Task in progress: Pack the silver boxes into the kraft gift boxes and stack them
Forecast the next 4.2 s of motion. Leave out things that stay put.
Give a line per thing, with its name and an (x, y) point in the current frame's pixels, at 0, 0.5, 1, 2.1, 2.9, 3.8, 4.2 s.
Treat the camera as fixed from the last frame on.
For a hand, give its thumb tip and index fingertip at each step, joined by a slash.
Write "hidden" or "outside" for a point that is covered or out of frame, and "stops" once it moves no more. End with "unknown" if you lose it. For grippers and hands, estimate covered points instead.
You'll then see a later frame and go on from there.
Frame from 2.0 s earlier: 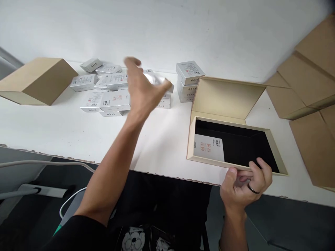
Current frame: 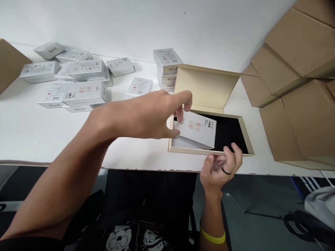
kraft gift box: (212, 131) (210, 130) (203, 127) (194, 129) (200, 125) (193, 128) (193, 127)
small silver box: (181, 143) (181, 143) hidden hidden (196, 137) (191, 142) (191, 143)
small silver box: (195, 130) (208, 129) (219, 141) (214, 144) (214, 144) hidden hidden
small silver box: (139, 87) (139, 87) (139, 87) (138, 89) (238, 128) (212, 144) (210, 143)
left hand: (176, 138)/(183, 117) (200, 147)/(204, 120) (209, 155)/(207, 131) (207, 159)/(207, 137) (200, 154)/(199, 116) (197, 157)/(193, 122) (195, 156)/(193, 124)
right hand: (209, 155)/(225, 146) (215, 158)/(240, 152) (221, 147)/(217, 131) (139, 97)/(127, 100) (240, 148)/(260, 115) (207, 164)/(199, 145) (205, 161)/(198, 148)

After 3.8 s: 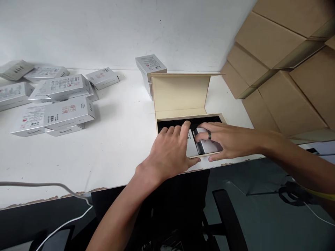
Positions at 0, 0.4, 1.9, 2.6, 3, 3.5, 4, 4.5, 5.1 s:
kraft gift box: (188, 129) (188, 128) (191, 131) (188, 130) (188, 129) (188, 131) (193, 135) (190, 145) (194, 154)
small silver box: (189, 144) (190, 144) (191, 145) (188, 142) (184, 141) (182, 144) (173, 149) hidden hidden
left hand: (197, 157)/(187, 124) (196, 156)/(187, 125) (196, 157)/(187, 128) (193, 156)/(191, 133) (192, 162)/(191, 142) (195, 162)/(194, 138) (192, 216)/(200, 222) (171, 191)/(153, 134) (172, 191)/(161, 141)
right hand: (208, 161)/(196, 144) (205, 159)/(196, 147) (243, 126)/(213, 128) (202, 164)/(194, 143) (205, 157)/(201, 146) (214, 157)/(203, 135) (203, 80)/(194, 82) (234, 185)/(236, 167) (216, 167)/(237, 158)

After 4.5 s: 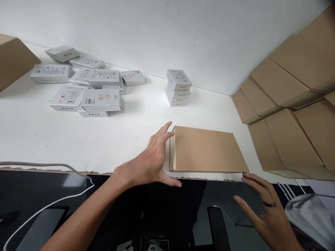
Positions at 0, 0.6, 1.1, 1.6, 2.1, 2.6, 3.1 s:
kraft gift box: (207, 150) (208, 160) (207, 163) (207, 163) (205, 159) stops
left hand: (180, 189)/(177, 133) (179, 190)/(178, 142) (177, 199)/(176, 143) (176, 198)/(175, 143) (174, 197)/(175, 142) (174, 198)/(176, 141) (172, 203)/(175, 142)
right hand: (236, 200)/(240, 183) (220, 179)/(240, 175) unknown

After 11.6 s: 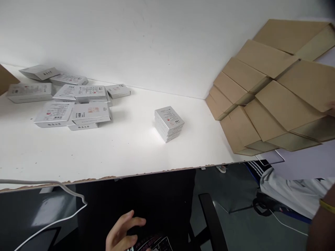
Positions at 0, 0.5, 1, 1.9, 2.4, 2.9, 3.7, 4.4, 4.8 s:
kraft gift box: hidden hidden hidden (191, 144) (195, 147) (199, 147) (192, 146) stops
small silver box: (169, 118) (169, 118) (161, 118) (137, 112) (137, 112) (137, 112) (148, 108) (179, 152) (171, 150)
small silver box: (171, 130) (171, 130) (165, 130) (143, 126) (143, 126) (143, 126) (143, 126) (143, 126) (142, 116)
small silver box: (171, 135) (171, 135) (165, 134) (144, 130) stops
small silver box: (171, 138) (171, 138) (165, 137) (144, 133) stops

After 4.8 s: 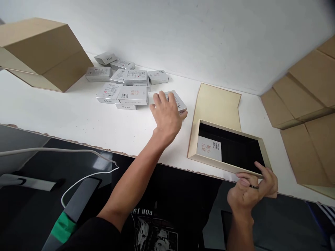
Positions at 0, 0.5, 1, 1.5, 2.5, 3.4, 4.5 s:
kraft gift box: (230, 149) (229, 150) (231, 150) (231, 149) (228, 149) (230, 146) (219, 141)
small silver box: (175, 102) (170, 106) (226, 149) (214, 151) (209, 144) hidden (212, 147)
small silver box: (174, 118) (174, 118) (174, 118) (174, 118) (169, 109) (216, 137) (232, 155)
left hand: (184, 113)/(175, 98) (176, 110)/(164, 86) (240, 158)/(254, 142) (231, 174)/(225, 152) (170, 121)/(161, 104) (214, 159)/(225, 127) (221, 163)/(222, 141)
right hand: (244, 180)/(234, 178) (240, 181)/(232, 177) (241, 182)/(233, 178) (242, 179)/(232, 177) (236, 174)/(232, 174) (237, 175)/(236, 173) (227, 172)/(225, 159)

